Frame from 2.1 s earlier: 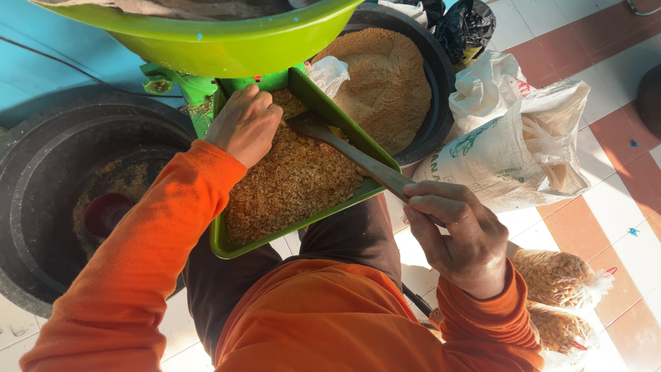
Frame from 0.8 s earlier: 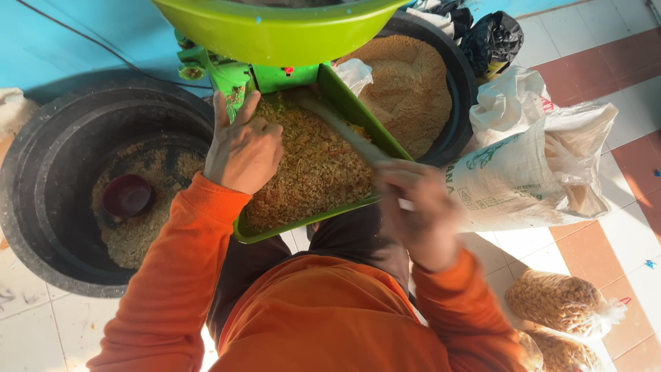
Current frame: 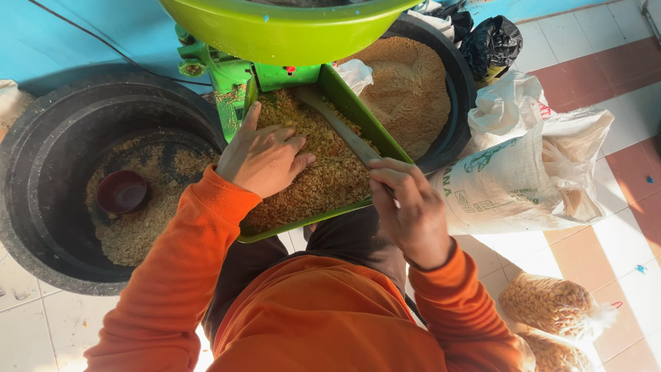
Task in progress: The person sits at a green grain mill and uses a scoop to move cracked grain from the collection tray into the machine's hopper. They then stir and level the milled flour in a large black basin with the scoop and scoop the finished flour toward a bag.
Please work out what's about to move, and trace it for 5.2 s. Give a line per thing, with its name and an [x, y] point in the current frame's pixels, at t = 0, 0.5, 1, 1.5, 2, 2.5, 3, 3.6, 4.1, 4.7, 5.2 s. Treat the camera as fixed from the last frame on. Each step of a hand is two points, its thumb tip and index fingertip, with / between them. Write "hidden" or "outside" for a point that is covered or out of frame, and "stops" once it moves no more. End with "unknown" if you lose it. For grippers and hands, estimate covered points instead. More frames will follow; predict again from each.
long wooden spatula: [351, 139] [345, 139] [359, 152] [378, 159] [363, 144] [354, 144] [388, 162] [321, 160] [392, 165] [400, 150] [398, 158]
left hand: [311, 157]/[298, 144] [309, 152]/[296, 141] [311, 156]/[293, 151] [309, 160]/[290, 156] [310, 161]/[291, 156] [307, 159]/[285, 158] [303, 136]/[281, 139] [303, 169]/[278, 163] [302, 168]/[285, 159] [321, 167]/[316, 142] [320, 149]/[293, 162]
right hand: [372, 180]/[379, 174] [360, 186]/[363, 177] [382, 189]/[389, 185] [428, 208]/[433, 202] [389, 188]/[396, 181] [375, 185]/[381, 181] [442, 212]/[455, 208] [344, 211]/[348, 202] [436, 209]/[445, 198] [452, 190]/[465, 182] [449, 200]/[469, 190]

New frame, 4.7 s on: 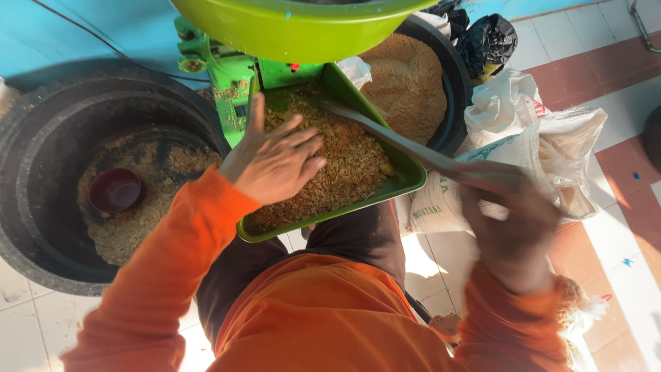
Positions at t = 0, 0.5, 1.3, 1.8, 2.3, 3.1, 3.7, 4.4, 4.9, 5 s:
long wooden spatula: [405, 145] [403, 153] [347, 134] [356, 159] [325, 153] [375, 149] [328, 137] [346, 154] [404, 154] [400, 142]
left hand: [322, 161]/[317, 136] [321, 143]/[293, 157] [304, 139]/[276, 158] [298, 142]/[274, 161] [299, 147]/[279, 151] [300, 128]/[282, 132] [298, 137]/[279, 151] [299, 145]/[285, 157] [298, 172]/[293, 161] [294, 177]/[293, 163]
right hand: [456, 185]/[470, 177] [453, 195]/[475, 185] [361, 168]/[367, 161] [405, 204]/[417, 192] [342, 197]/[351, 190] [419, 194]/[429, 187] [341, 177]/[345, 168] [384, 197]/[401, 196] [530, 197]/[529, 205] [519, 168]/[514, 178]

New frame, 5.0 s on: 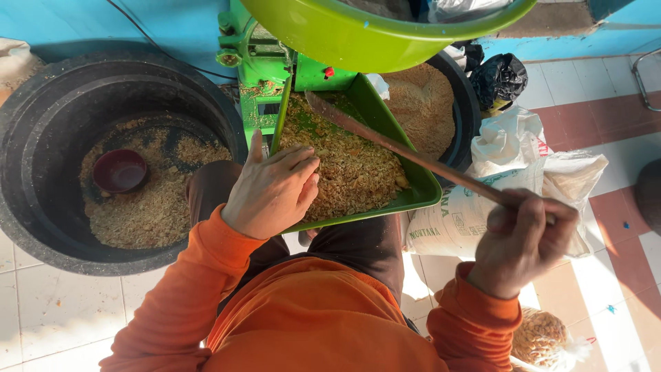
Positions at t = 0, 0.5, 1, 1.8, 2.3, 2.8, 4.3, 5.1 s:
long wooden spatula: [418, 158] [407, 158] [372, 152] [370, 110] hidden hidden [367, 144] [473, 200]
left hand: [313, 178]/[313, 164] [311, 179]/[310, 163] [294, 179]/[290, 158] [287, 168]/[278, 169] [287, 151]/[283, 147] [221, 136]/[214, 142] [310, 167]/[308, 162] [298, 164]/[293, 170]
right hand: [531, 198]/[524, 207] [497, 181]/[499, 186] [447, 185]/[460, 179] [454, 117]/[457, 111] unknown

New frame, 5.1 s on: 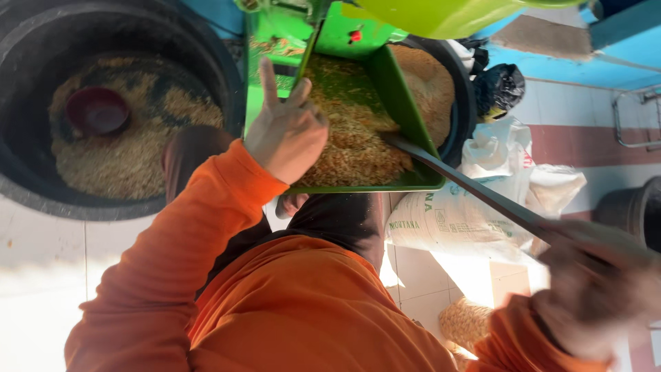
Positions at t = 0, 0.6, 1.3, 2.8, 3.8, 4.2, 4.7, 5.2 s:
long wooden spatula: [475, 189] [402, 125] [412, 129] [390, 135] [379, 118] [418, 129] [504, 162] [392, 109]
left hand: [306, 131]/[299, 136] [313, 133]/[320, 120] [288, 110]/[282, 77] [329, 116]/[306, 119] [313, 107]/[314, 100] [322, 104]/[320, 97] [409, 118]/[424, 113] [408, 81]/[406, 74]
right hand: [561, 242]/[578, 235] [423, 170]/[440, 171] [498, 165]/[504, 162] [396, 171]/[409, 172] [397, 168]/[412, 160] [446, 177]/[458, 173] [553, 218]/[543, 217] [432, 118]/[423, 121]

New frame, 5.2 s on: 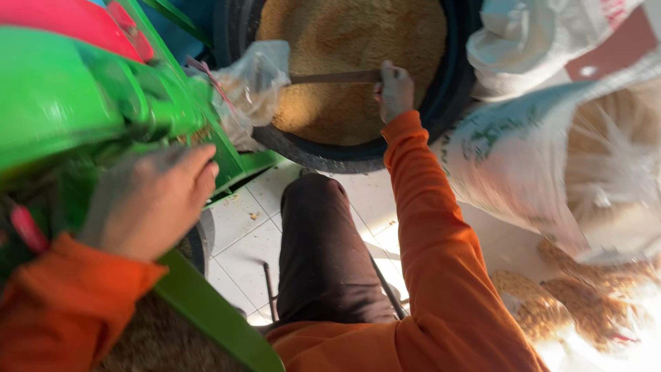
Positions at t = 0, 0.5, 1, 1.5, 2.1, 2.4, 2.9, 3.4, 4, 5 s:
long wooden spatula: [325, 77] [308, 67] [362, 59] [350, 114] [327, 93] [366, 47] [332, 115] [382, 96] [365, 112] [380, 98]
clear plastic bag: [251, 88] [254, 76] [252, 58] [239, 73] [230, 70] [227, 75] [241, 75] [239, 76] [268, 77] [241, 64]
left hand: [218, 169]/[214, 153] [252, 85]/[254, 79] [264, 94]/[283, 80] [273, 97]/[281, 87] [273, 91]/[271, 90] [271, 79]/[270, 80] [272, 96]/[273, 86] [289, 87]/[289, 87] [270, 69]/[284, 54] [275, 76]/[275, 75]
right hand: [388, 50]/[382, 58] [339, 32]/[343, 38] [396, 35]/[410, 38] [366, 125]/[363, 115] [338, 99]/[334, 89] [372, 59]/[375, 56] [351, 123]/[339, 106] [391, 113]/[396, 115] [378, 119]/[378, 118] [406, 120]/[405, 117]

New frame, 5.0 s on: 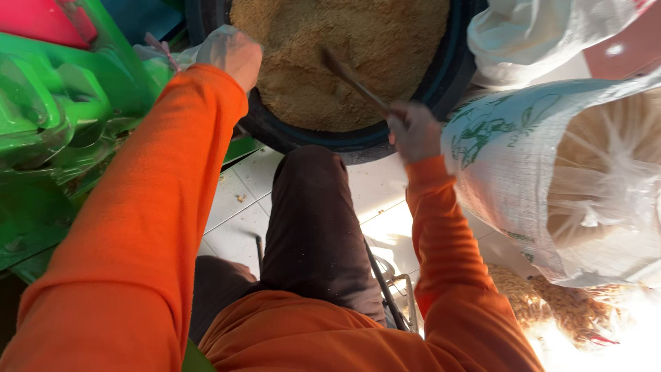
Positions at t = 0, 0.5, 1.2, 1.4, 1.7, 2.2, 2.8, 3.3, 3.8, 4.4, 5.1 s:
long wooden spatula: [364, 91] [313, 64] [260, 70] [262, 71] [266, 71] [284, 66] [306, 60] [288, 60] [269, 60] [282, 61] hidden
clear plastic bag: [207, 50] [202, 53] [202, 51] [216, 91] [211, 51] [202, 47] [213, 52] [191, 50] [202, 47] [204, 52] [201, 72]
left hand: [245, 64]/[247, 62] [243, 62]/[250, 54] [265, 67]/[263, 64] [247, 57]/[252, 54] [249, 62]/[263, 60] [257, 50]/[264, 38] [250, 62]/[254, 58] [241, 56]/[257, 45] [235, 56]/[241, 53] [258, 57]/[262, 55] [225, 72]/[235, 69]
right hand: [391, 116]/[390, 113] [368, 36]/[375, 42] [255, 48]/[253, 53] [219, 54]/[216, 56] [287, 49]/[290, 49] [222, 66]/[222, 68] [332, 34]/[333, 34] [199, 64]/[203, 63] [272, 43]/[273, 48] [295, 38]/[295, 45] [175, 71]/[169, 66]

